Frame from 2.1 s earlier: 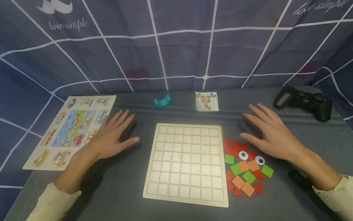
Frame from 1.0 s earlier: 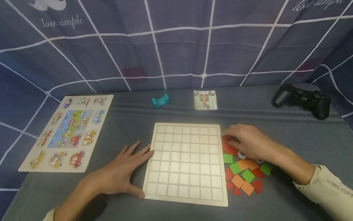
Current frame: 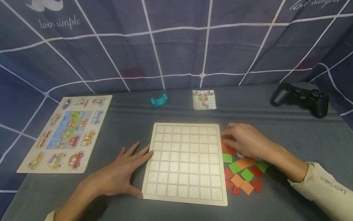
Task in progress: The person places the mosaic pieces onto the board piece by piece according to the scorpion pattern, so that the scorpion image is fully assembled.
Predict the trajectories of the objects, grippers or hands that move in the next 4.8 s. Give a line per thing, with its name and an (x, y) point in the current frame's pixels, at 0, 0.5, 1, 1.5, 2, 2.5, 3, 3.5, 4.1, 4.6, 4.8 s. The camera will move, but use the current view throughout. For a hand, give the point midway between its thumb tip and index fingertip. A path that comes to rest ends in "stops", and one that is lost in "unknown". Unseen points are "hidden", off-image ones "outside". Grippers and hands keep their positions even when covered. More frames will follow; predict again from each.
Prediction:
red quarter-circle tile: (225, 139) (226, 137) (228, 136) (201, 137) (185, 131) (170, 127) stops
right hand: (222, 141) (224, 141) (223, 140) (200, 139) (183, 136) (168, 132) (164, 130) (166, 130) (167, 131) (170, 129) (176, 127)

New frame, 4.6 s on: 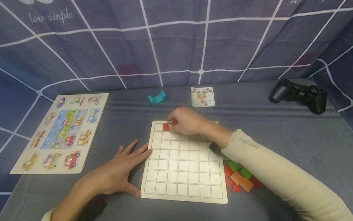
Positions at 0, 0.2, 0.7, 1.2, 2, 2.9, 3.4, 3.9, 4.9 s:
red quarter-circle tile: (226, 145) (226, 145) (226, 145) (226, 145) (227, 144) (228, 144) (213, 136) (170, 135) (159, 133)
right hand: (168, 127) (174, 126) (205, 134) (221, 146) (221, 147) (224, 146) (212, 137) (168, 136) (159, 135)

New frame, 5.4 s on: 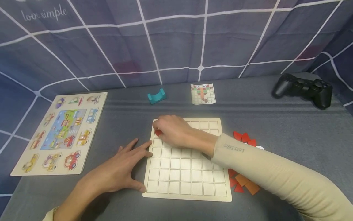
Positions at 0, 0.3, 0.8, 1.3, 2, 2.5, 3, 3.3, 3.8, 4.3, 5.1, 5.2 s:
green square tile: (231, 157) (231, 157) (231, 157) (231, 157) (231, 157) (231, 157) (231, 156) (231, 156) (229, 148) (186, 136) (167, 132) (167, 132)
right hand: (159, 135) (159, 135) (164, 133) (206, 139) (227, 157) (229, 159) (228, 160) (228, 159) (227, 150) (185, 136) (168, 134) (168, 134)

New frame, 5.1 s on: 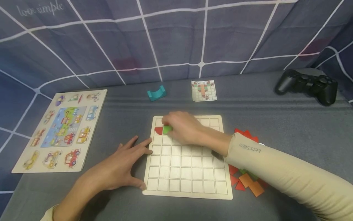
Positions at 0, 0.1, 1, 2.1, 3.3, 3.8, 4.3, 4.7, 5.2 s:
round white eye piece: (246, 145) (246, 145) (246, 145) (246, 145) (246, 145) (245, 145) (244, 144) (243, 143) (231, 142)
right hand: (168, 132) (168, 132) (167, 132) (220, 134) (245, 146) (244, 146) (242, 144) (241, 144) (229, 143)

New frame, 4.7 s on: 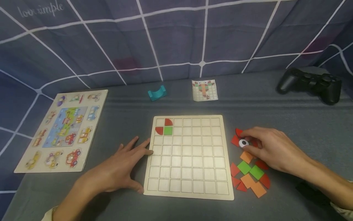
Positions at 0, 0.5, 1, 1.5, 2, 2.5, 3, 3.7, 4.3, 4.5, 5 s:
round white eye piece: (244, 143) (232, 142) (197, 129) (180, 120) stops
left hand: (147, 175) (149, 175) (152, 170) (151, 170) stops
right hand: (242, 144) (230, 143) (196, 131) (177, 120) (175, 122) (177, 121) (183, 122) (221, 147) (232, 143) (230, 143) (229, 143)

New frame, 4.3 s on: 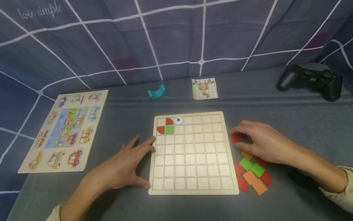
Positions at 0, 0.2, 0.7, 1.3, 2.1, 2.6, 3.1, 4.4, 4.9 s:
red quarter-circle tile: (236, 139) (236, 139) (236, 141) (236, 140) (206, 134) (183, 130) (179, 129) stops
right hand: (232, 141) (231, 141) (229, 141) (234, 140) (205, 134) (181, 129) (178, 128) (176, 131) (176, 132)

